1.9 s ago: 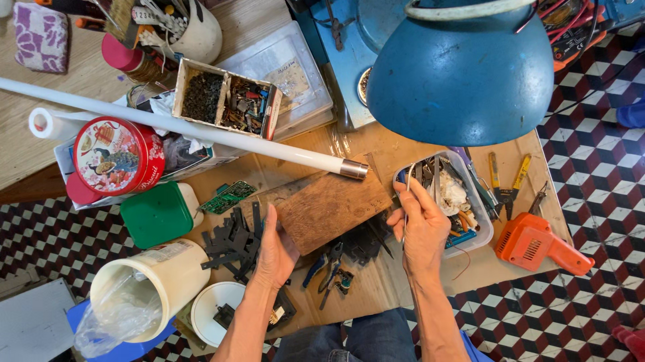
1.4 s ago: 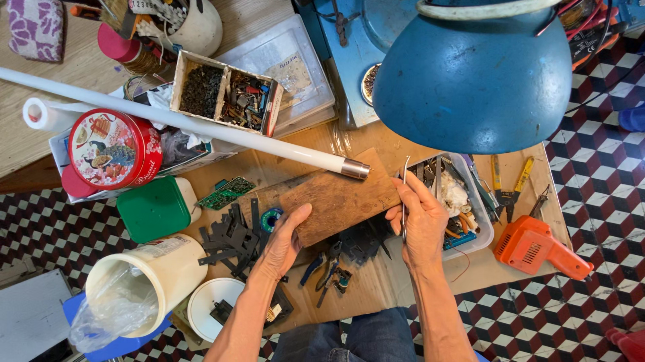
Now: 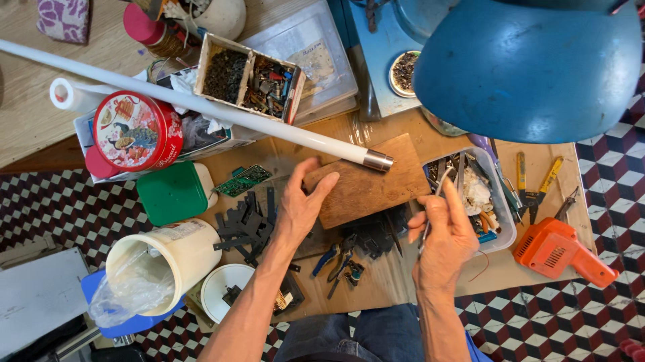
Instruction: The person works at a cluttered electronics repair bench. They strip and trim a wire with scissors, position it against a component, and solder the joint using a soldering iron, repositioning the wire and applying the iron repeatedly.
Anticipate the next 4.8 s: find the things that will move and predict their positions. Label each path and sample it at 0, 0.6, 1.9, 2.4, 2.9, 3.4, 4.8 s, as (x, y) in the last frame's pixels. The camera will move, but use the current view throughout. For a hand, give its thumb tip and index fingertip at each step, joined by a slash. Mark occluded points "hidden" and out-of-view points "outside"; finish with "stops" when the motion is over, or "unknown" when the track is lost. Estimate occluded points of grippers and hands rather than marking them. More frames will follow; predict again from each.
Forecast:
wooden block: (365, 183) (363, 182) (351, 166) stops
curved metal tweezers: (431, 209) (394, 206) (415, 252) (430, 223) (407, 222) (443, 244) (453, 226)
orange soldering gun: (554, 250) (554, 250) (554, 250) (554, 250) (554, 250) (547, 238) (509, 311)
left hand: (334, 178)/(318, 160) (332, 179)/(324, 167) outside (449, 264)/(406, 207) (423, 238)/(408, 210) (442, 243)/(455, 241) (473, 199)/(488, 204)
right hand: (432, 200)/(442, 177) (395, 203)/(400, 181) (417, 234)/(420, 212) (428, 211)/(422, 208) (534, 233)/(540, 205) (570, 252)/(572, 214) (527, 323)/(515, 275)

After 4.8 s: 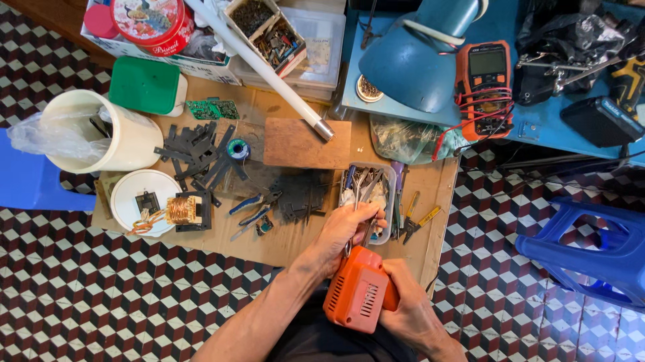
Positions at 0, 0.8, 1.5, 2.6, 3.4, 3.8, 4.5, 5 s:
curved metal tweezers: (353, 219) (345, 207) (355, 198) (358, 197) (354, 184) (358, 176) (327, 164) (312, 212)
orange soldering gun: (360, 290) (418, 275) (439, 276) (459, 260) (430, 235) (428, 241) (442, 220) (427, 149)
left hand: (372, 206)/(380, 214) (363, 184)/(382, 183) (376, 186)/(389, 189) (377, 181)/(391, 186) (381, 172)/(387, 164) (372, 161)/(386, 168) (338, 151)/(348, 159) (320, 195)/(332, 219)
right hand: (366, 302)/(374, 267) (402, 264)/(414, 239) (429, 258)/(428, 239) (434, 262)/(433, 239) (439, 229)/(411, 228) (437, 233)/(414, 219) (436, 218)/(414, 211) (392, 151)/(393, 154)

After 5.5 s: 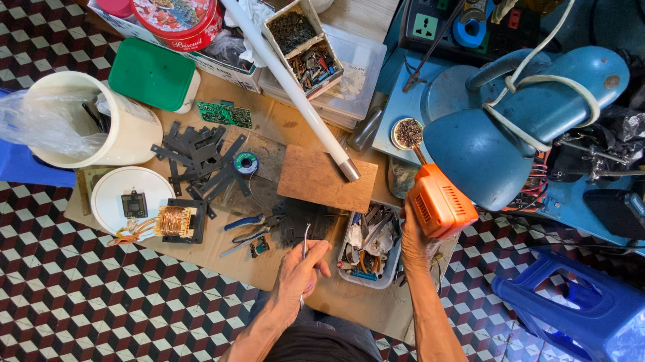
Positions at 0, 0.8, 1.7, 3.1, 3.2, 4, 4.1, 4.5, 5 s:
curved metal tweezers: (304, 261) (312, 258) (313, 257) (315, 257) (315, 257) (323, 259) stops
orange soldering gun: (439, 202) (435, 206) (433, 205) (453, 229) (456, 239) (462, 256) (456, 258) (449, 257) (451, 253)
left hand: (322, 245)/(328, 250) (313, 236)/(329, 242) (315, 237)/(331, 242) (320, 240)/(332, 245) (323, 242)/(334, 246) (332, 249)/(342, 251) stops
right hand: (408, 200)/(432, 196) (406, 208)/(431, 197) (406, 208)/(428, 196) (415, 230)/(419, 218) (419, 241)/(421, 227) (459, 249)/(432, 238) (458, 252)/(429, 241) (456, 250)/(428, 240) (459, 246)/(431, 236)

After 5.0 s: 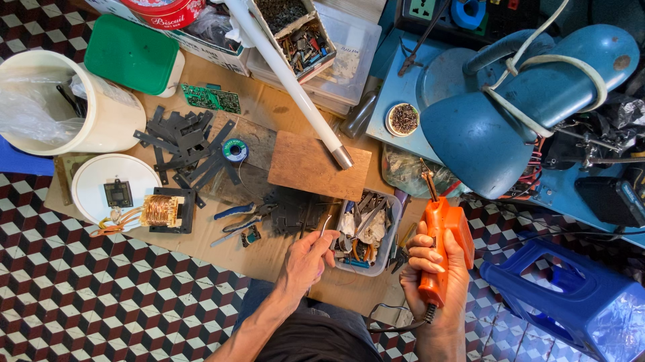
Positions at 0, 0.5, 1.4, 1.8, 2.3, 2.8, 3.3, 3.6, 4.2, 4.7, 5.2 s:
curved metal tweezers: (319, 246) (315, 244) (240, 213) (241, 202) (255, 187) (259, 193) (242, 179) (211, 173) (268, 191) (253, 192) (327, 189)
orange soldering gun: (443, 240) (457, 241) (397, 275) (404, 277) (409, 280) (411, 290) (413, 291) (409, 299) (383, 360) (383, 355) (389, 282)
small blue-green solder spool: (235, 151) (235, 151) (235, 151) (235, 151) (235, 151) (235, 151) (235, 151) (235, 151) (237, 169) (235, 168) (248, 185)
left hand: (328, 237)/(338, 237) (321, 236)/(333, 237) (252, 204)/(259, 210) (251, 193)/(247, 186) (252, 186)/(259, 172) (253, 195)/(253, 190) (248, 186)/(244, 181) (227, 181)/(225, 177) (274, 192)/(276, 177) (260, 196)/(253, 191) (335, 194)/(332, 190)
right hand: (452, 233)/(423, 223) (421, 243)/(418, 228) (363, 285)/(367, 269) (366, 288)/(372, 269) (368, 287)/(375, 267) (370, 295)/(379, 270) (373, 296)/(382, 272) (366, 300)/(376, 279) (338, 338)/(358, 319) (339, 334)/(366, 315) (358, 273)/(364, 264)

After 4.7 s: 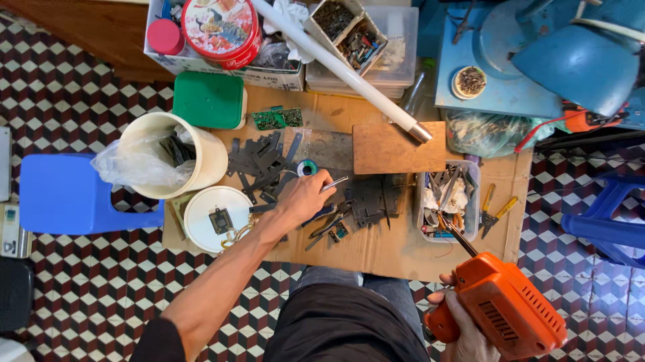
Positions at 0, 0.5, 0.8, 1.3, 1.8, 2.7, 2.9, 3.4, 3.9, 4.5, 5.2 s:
curved metal tweezers: (330, 186) (397, 166) (390, 167) (389, 168) (389, 169) (388, 169) (388, 169) (388, 170) (388, 170) (385, 160) (436, 108)
orange soldering gun: (504, 305) (490, 234) (480, 224) (473, 217) (471, 217) (472, 217) (471, 217) (470, 218) (470, 219) (480, 221) (522, 175)
small blue-green solder spool: (307, 169) (322, 182) stops
left hand: (337, 188)/(329, 186) (407, 167)/(402, 166) (400, 172)/(396, 171) (399, 174)/(396, 176) (399, 175)/(395, 175) (400, 174)/(394, 174) (399, 174)/(394, 174) (400, 175)/(394, 175) (400, 175)/(394, 175) (388, 162)/(386, 157) (440, 112)/(440, 105)
right hand: (452, 295)/(472, 273) (455, 232)/(457, 225) (449, 224)/(445, 223) (443, 220)/(440, 217) (442, 219)/(439, 216) (442, 218)/(439, 215) (442, 218)/(439, 215) (441, 219)/(438, 215) (441, 221)/(437, 217) (465, 219)/(445, 216) (484, 167)/(478, 168)

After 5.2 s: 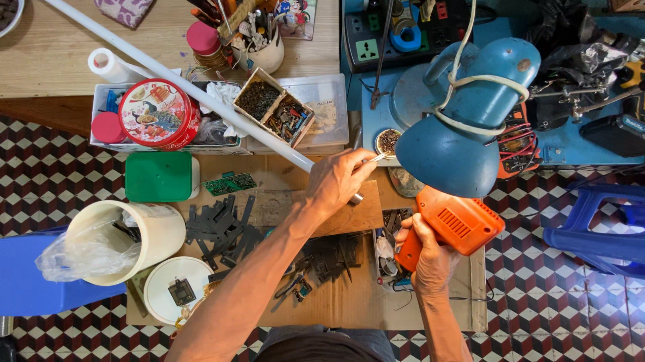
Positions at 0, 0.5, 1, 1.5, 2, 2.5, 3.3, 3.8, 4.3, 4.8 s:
curved metal tweezers: (369, 162) (379, 187) (384, 199) (383, 201) stops
orange soldering gun: (453, 222) (468, 248) (472, 263) stops
left hand: (373, 167)/(373, 158) (380, 192)/(381, 183) (386, 201)/(387, 197) (385, 203)/(386, 200) stops
right hand: (417, 217)/(414, 218) (428, 247)/(427, 243) (431, 263)/(432, 257) (428, 266)/(432, 258) stops

